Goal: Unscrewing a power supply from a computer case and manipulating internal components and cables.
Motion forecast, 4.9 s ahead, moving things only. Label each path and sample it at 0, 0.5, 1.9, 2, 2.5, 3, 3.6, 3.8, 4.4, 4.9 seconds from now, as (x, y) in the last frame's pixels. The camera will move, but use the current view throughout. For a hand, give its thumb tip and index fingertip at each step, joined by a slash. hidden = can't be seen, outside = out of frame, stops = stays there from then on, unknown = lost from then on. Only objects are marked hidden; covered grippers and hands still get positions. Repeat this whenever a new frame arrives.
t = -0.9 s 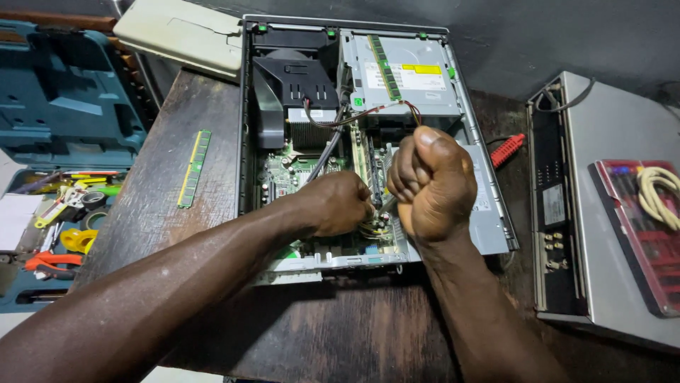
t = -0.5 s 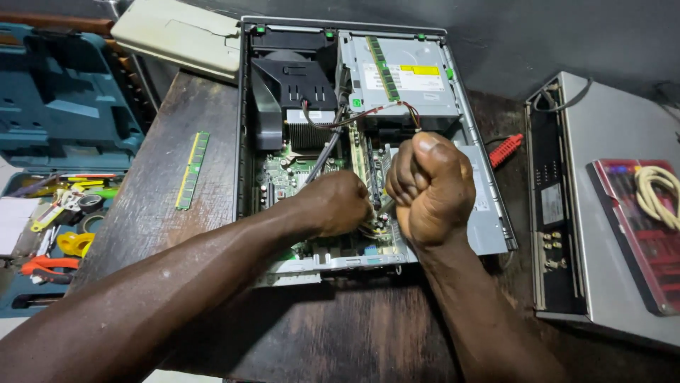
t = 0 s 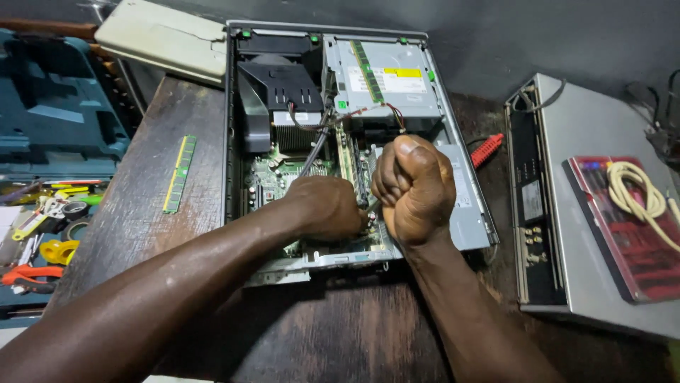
metal screwdriver: (376, 204) (377, 203) (490, 179) (513, 182) (437, 207) (430, 202) (438, 210) (440, 211) (452, 209) (447, 211)
yellow and black power cable bundle: (363, 228) (360, 227) (358, 208) (360, 210) (355, 222) (361, 222) (360, 219) (362, 220) (365, 220) (355, 218)
left hand: (362, 220)/(338, 227) (359, 223)/(350, 225) (353, 211)/(345, 216) (346, 211)/(335, 218) (341, 233)/(347, 231) (337, 223)/(327, 229) (352, 249)/(340, 235) (365, 227)/(347, 238) (372, 202)/(350, 219) (357, 234)/(332, 205)
right hand: (401, 142)/(402, 185) (398, 137)/(404, 181) (638, 168)/(605, 206) (665, 175)/(640, 205) (540, 158)/(502, 213) (538, 162)/(499, 213) (526, 157)/(500, 190) (532, 160)/(500, 192) (564, 168)/(510, 191) (559, 165)/(507, 189)

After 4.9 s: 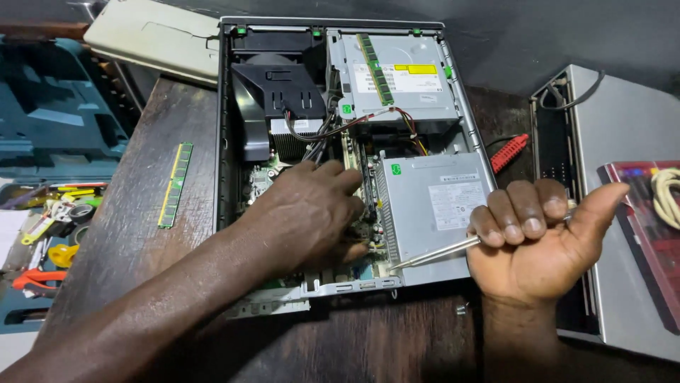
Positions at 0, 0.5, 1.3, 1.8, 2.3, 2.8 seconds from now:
metal screwdriver: (475, 240) (500, 241) (391, 172) (400, 166) (405, 162) (406, 162)
yellow and black power cable bundle: (367, 236) (360, 250) (356, 235) (361, 234) (364, 250) (370, 258)
left hand: (369, 255)/(342, 220) (359, 236)/(373, 241) (363, 247)/(349, 230) (365, 241)/(349, 226) (361, 263)/(349, 271) (354, 240)/(362, 249)
right hand: (621, 194)/(551, 220) (631, 175)/(572, 189) (370, 190)/(381, 163) (378, 183)/(379, 166) stops

